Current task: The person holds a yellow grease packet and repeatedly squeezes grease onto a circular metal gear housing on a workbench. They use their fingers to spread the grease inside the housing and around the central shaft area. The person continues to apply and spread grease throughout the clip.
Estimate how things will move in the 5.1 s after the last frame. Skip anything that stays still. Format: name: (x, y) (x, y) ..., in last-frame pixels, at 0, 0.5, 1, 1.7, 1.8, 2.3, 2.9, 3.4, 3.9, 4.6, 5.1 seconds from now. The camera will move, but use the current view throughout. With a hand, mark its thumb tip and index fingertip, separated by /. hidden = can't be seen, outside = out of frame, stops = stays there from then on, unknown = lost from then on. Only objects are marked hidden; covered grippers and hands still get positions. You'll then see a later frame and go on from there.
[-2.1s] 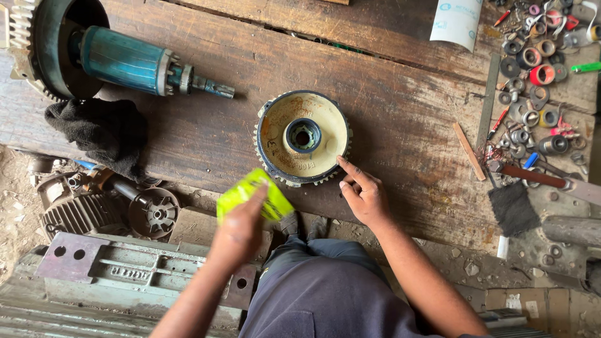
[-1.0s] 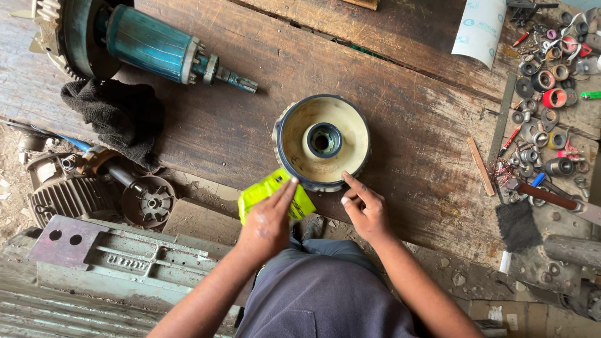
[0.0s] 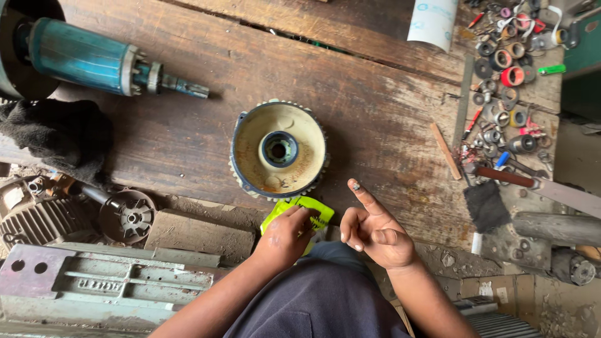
yellow grease packet: (297, 223) (366, 198) (367, 207) (369, 209) (371, 205) (372, 204) (375, 206) (250, 239) (195, 167) (202, 167) (204, 168)
left hand: (312, 231)/(316, 214) (383, 201)/(386, 185) (377, 206)/(381, 195) (371, 203)/(378, 195) (373, 200)/(380, 192) (377, 199)/(384, 191) (382, 200)/(388, 191) (244, 250)/(243, 229) (202, 152)/(191, 142) (206, 160)/(199, 148) (213, 169)/(208, 155)
right hand: (379, 234)/(351, 182) (396, 230)/(414, 191) (394, 237)/(403, 204) (390, 228)/(378, 200) (388, 225)/(377, 199) (388, 214)/(380, 195) (392, 217)/(392, 204) (428, 219)/(402, 197) (348, 207)/(324, 161) (289, 207)/(246, 176) (229, 216)/(234, 188)

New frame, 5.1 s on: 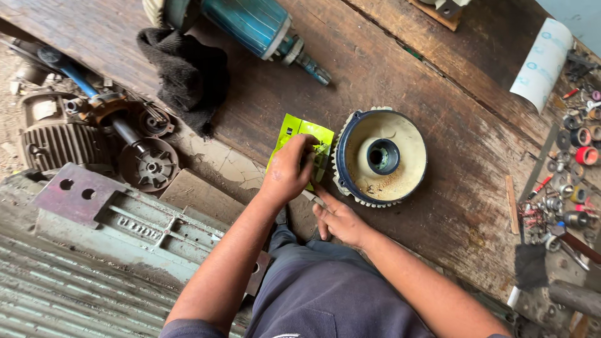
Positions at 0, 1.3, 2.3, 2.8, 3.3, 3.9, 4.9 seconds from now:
yellow grease packet: (300, 152) (312, 144) stops
left hand: (311, 156)/(313, 142) (316, 148)/(321, 131) (326, 167)/(339, 135) (324, 169)/(340, 136) (331, 173)/(330, 161) (337, 178)/(343, 130) (337, 193)/(330, 162)
right hand: (311, 205)/(310, 177) (560, 232)/(506, 161) (411, 190)/(419, 152) (405, 214)/(415, 184) (425, 192)/(422, 164) (420, 205)/(424, 172) (408, 224)/(413, 195)

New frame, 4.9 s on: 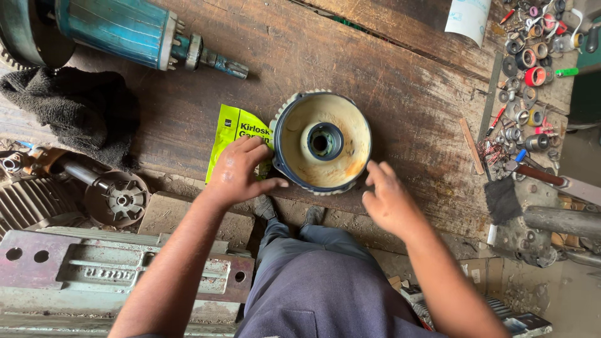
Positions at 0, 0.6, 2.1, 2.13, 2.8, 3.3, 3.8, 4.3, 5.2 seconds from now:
circular metal gear housing: (322, 142) (319, 134) (321, 123) (321, 123) (319, 114) (317, 116) (314, 113) (311, 115) (309, 117)
left hand: (285, 185)/(270, 156) (279, 170)/(266, 123) (286, 152)/(276, 100) (286, 153)/(276, 99) (286, 137)/(275, 110) (283, 143)/(270, 99) (280, 139)/(275, 120) (278, 149)/(266, 93) (273, 139)/(263, 96)
right hand: (368, 194)/(369, 163) (372, 173)/(372, 135) (354, 175)/(364, 142) (352, 173)/(362, 141) (364, 142)/(367, 108) (353, 161)/(360, 130) (358, 144)/(360, 112) (359, 145)/(358, 108) (357, 137)/(356, 99)

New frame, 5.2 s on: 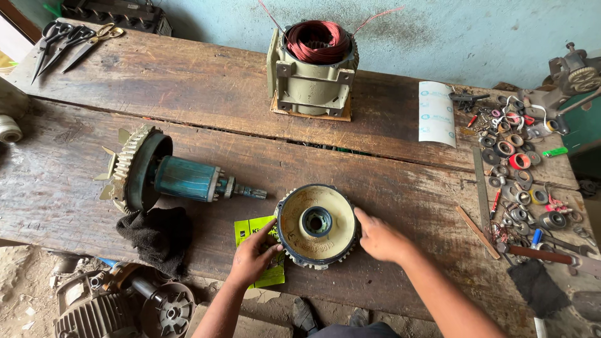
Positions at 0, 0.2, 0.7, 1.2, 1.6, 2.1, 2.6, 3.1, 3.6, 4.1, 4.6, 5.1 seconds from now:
yellow grease packet: (258, 253) (258, 253) (258, 253) (258, 253) (258, 253) (258, 253) (276, 256) (274, 243) (279, 244) (287, 244) (283, 242) (268, 249)
circular metal gear housing: (316, 224) (316, 224) (312, 224) (315, 225) (335, 228) (351, 232) (341, 228) (336, 227) stops
left hand: (286, 245)/(278, 213) (287, 244)/(279, 215) (288, 255)/(277, 249) (298, 258)/(277, 208) (327, 261)/(291, 218) (348, 257)/(313, 240) (313, 244)/(310, 243) (294, 217)/(297, 200) (294, 217)/(298, 204) (288, 221)/(296, 212) (288, 221)/(293, 218) (289, 251)/(276, 240)
right hand: (361, 236)/(356, 205) (361, 255)/(361, 223) (358, 224)/(346, 197) (359, 219)/(338, 187) (373, 234)/(352, 193) (381, 239)/(365, 208) (380, 227)/(362, 198) (382, 230)/(365, 204) (379, 263)/(376, 229) (379, 255)/(375, 224) (369, 301)/(356, 267) (397, 306)/(360, 256)

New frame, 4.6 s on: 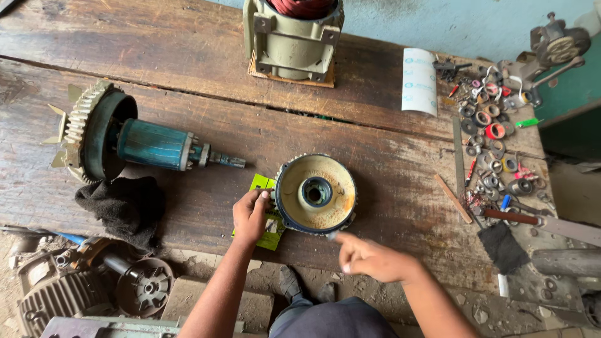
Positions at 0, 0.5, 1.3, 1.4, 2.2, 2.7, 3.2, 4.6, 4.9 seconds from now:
yellow grease packet: (262, 212) (246, 219) (242, 219) (242, 221) (252, 221) (257, 222) (258, 223) (257, 223) (256, 228)
left hand: (267, 188)/(273, 186) (268, 218)/(255, 207) (261, 237)/(252, 233) (259, 238)/(253, 236) (243, 236)/(239, 234) (244, 237)/(240, 235) (245, 242)/(243, 238) (249, 241)/(245, 238) (258, 245)/(256, 240)
right hand: (348, 265)/(336, 233) (377, 266)/(341, 220) (351, 279)/(331, 222) (344, 280)/(327, 222) (274, 274)/(267, 229) (271, 277)/(261, 238) (289, 266)/(267, 245) (281, 264)/(269, 239) (271, 273)/(263, 240)

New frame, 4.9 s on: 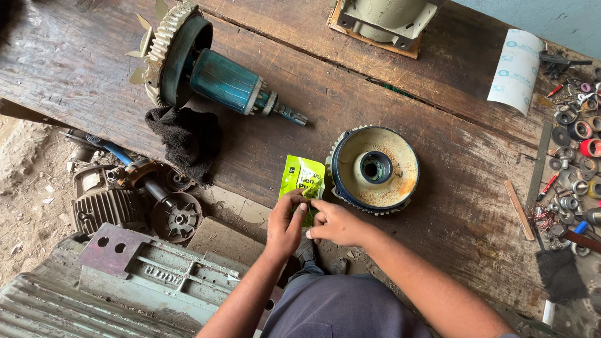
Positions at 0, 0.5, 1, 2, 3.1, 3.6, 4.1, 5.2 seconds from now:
yellow grease packet: (300, 189) (306, 193) (309, 203) (290, 169) stops
left hand: (303, 205)/(302, 200) (311, 207)/(311, 198) (310, 210)/(312, 204) (297, 173)/(294, 167) (296, 174)/(292, 170) (298, 175)/(292, 172) (297, 176)/(292, 171) (320, 194)/(302, 174)
right hand: (309, 235)/(305, 202) (316, 236)/(309, 210) (341, 238)/(324, 210) (405, 214)/(404, 162) (347, 169)/(375, 167) (344, 178)/(372, 165) (351, 193)/(369, 169) (473, 181)/(412, 160)

